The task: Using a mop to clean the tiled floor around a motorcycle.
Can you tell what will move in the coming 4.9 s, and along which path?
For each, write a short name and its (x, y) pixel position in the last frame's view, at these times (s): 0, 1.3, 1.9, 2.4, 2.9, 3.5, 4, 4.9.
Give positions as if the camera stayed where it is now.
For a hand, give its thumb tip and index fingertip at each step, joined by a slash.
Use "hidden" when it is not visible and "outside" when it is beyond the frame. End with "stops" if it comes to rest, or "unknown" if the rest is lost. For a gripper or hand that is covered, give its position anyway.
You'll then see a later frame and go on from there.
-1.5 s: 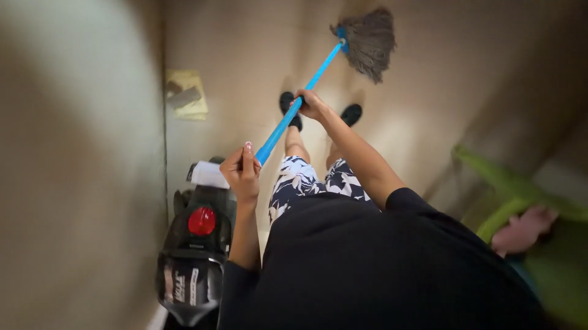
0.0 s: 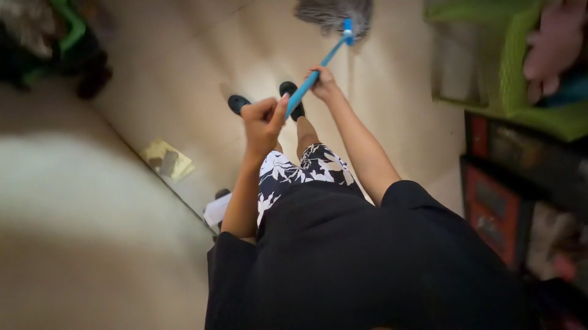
blue-handled string mop: (325, 61) (152, 161) (98, 209) (126, 177) (256, 98) (355, 77) (212, 118) (116, 206)
left hand: (287, 98)/(277, 121) (136, 273)/(151, 278) (110, 278)/(123, 290) (112, 272)/(126, 284) (225, 181)/(216, 197) (296, 139)/(309, 137) (177, 225)/(198, 229) (131, 267)/(137, 278)
right hand: (311, 66)/(313, 69) (185, 157)/(189, 157) (144, 197)/(148, 195) (162, 172)/(165, 172) (259, 99)/(260, 100) (337, 82)/(340, 84) (230, 120)/(232, 122) (154, 184)/(157, 183)

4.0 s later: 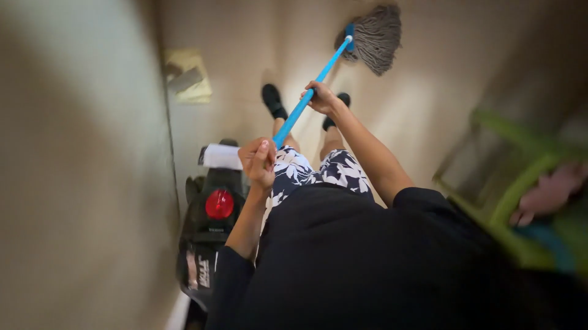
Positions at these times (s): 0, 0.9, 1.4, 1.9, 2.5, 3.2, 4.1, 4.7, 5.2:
blue-handled string mop: (324, 72) (158, 86) (251, 79) (408, 112) (415, 123) (239, 127) (235, 130) (372, 123) (436, 140)
left hand: (262, 143)/(271, 160) (174, 155)/(172, 170) (202, 177)/(204, 180) (369, 124)/(358, 132) (374, 164)/(364, 173) (231, 224)/(234, 241) (210, 229)/(210, 240) (326, 171)/(307, 176) (410, 169)/(392, 174)
right hand: (307, 86)/(307, 88) (184, 93)/(189, 94) (242, 87)/(243, 91) (378, 101)/(376, 105) (374, 116)/(373, 118) (235, 144)/(238, 145) (228, 139)/(230, 142) (339, 115)/(339, 116) (399, 128)/(400, 131)

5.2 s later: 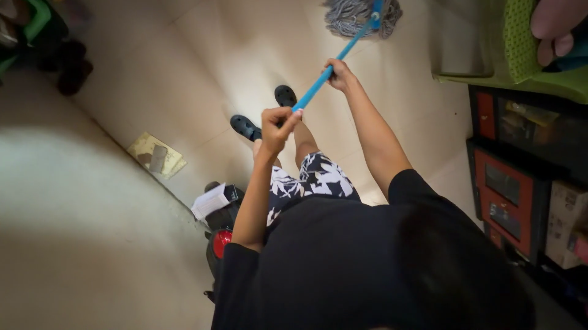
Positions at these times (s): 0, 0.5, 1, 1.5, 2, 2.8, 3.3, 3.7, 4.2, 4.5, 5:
blue-handled string mop: (344, 53) (249, 96) (183, 190) (187, 225) (167, 193) (157, 156) (208, 229) (202, 221) (171, 136) (178, 106) (198, 208)
left hand: (299, 113)/(289, 130) (212, 194)/(230, 208) (198, 289)/(217, 295) (210, 316)/(228, 318) (178, 291)/(198, 292) (182, 243)/(200, 246) (244, 292)/(260, 298) (233, 294)/(250, 303) (179, 219)/(196, 227) (176, 192)/(193, 204) (226, 275)/(244, 286)
right hand: (324, 63)/(328, 64) (255, 106)/(257, 107) (214, 185)/(217, 185) (227, 216)/(229, 214) (204, 181)/(207, 181) (196, 145)/(197, 141) (243, 210)/(244, 208) (234, 202)/(235, 201) (204, 117)/(206, 113) (210, 89)/(213, 87) (226, 185)/(230, 182)

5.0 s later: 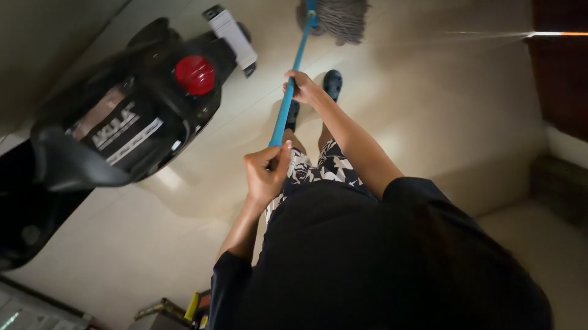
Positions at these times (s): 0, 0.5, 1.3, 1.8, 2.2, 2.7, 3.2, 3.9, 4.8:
blue-handled string mop: (298, 60) (253, 79) (362, 143) (394, 193) (355, 162) (272, 125) (319, 139) (381, 237) (323, 171)
left hand: (288, 144)/(275, 167) (286, 173)/(272, 185) (335, 220)/(318, 218) (383, 237)/(367, 229) (310, 209)/(292, 216) (235, 214)/(218, 228) (266, 208)/(248, 210) (374, 289)/(366, 277) (273, 235)/(254, 242)
right hand: (285, 72)/(288, 77) (258, 81)/(259, 90) (339, 124)/(333, 127) (374, 170)/(370, 170) (330, 140)/(324, 141) (246, 115)/(246, 118) (289, 117)/(286, 118) (362, 198)/(359, 197) (293, 146)/(292, 147)

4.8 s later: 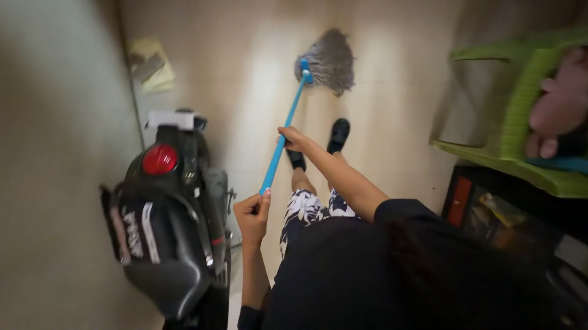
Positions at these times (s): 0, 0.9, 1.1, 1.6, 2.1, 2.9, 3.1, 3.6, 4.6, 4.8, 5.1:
blue-handled string mop: (291, 114) (267, 129) (328, 123) (443, 143) (392, 140) (239, 176) (245, 170) (342, 136) (348, 149) (301, 162) (236, 188)
left hand: (268, 192)/(259, 213) (225, 210)/(219, 222) (281, 182)/(265, 192) (434, 186)/(410, 180) (368, 203)/(347, 215) (233, 268)/(228, 289) (229, 264)/(220, 285) (327, 212)/(306, 217) (298, 208)/(299, 226) (253, 246)/(260, 253) (215, 300)/(222, 302)
right hand: (277, 130)/(278, 132) (255, 139)/(256, 142) (304, 126)/(304, 128) (405, 136)/(404, 138) (355, 140)/(355, 143) (237, 183)/(240, 185) (241, 176)/(244, 178) (325, 135)/(325, 138) (327, 152)/(328, 154) (288, 168)/(289, 169) (240, 193)/(244, 194)

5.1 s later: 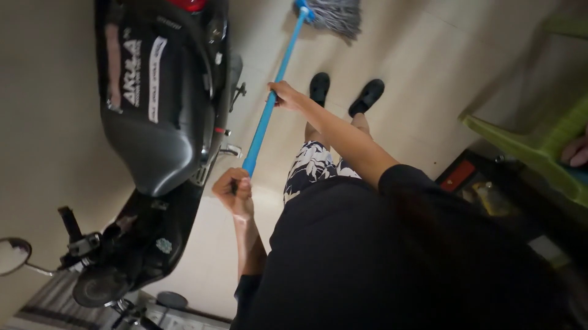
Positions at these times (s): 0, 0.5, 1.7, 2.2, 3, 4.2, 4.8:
blue-handled string mop: (282, 69) (265, 67) (446, 141) (326, 121) (275, 123) (392, 147) (260, 136)
left hand: (242, 177)/(246, 183) (210, 148)/(213, 163) (434, 176)/(415, 180) (294, 209)/(286, 223) (246, 212)/(237, 222) (356, 212)/(341, 220) (240, 229)/(236, 245)
right hand: (266, 86)/(271, 89) (251, 79)/(255, 82) (402, 123)/(401, 125) (297, 123)/(299, 125) (256, 120)/(257, 123) (359, 131)/(358, 133) (246, 134)/(249, 135)

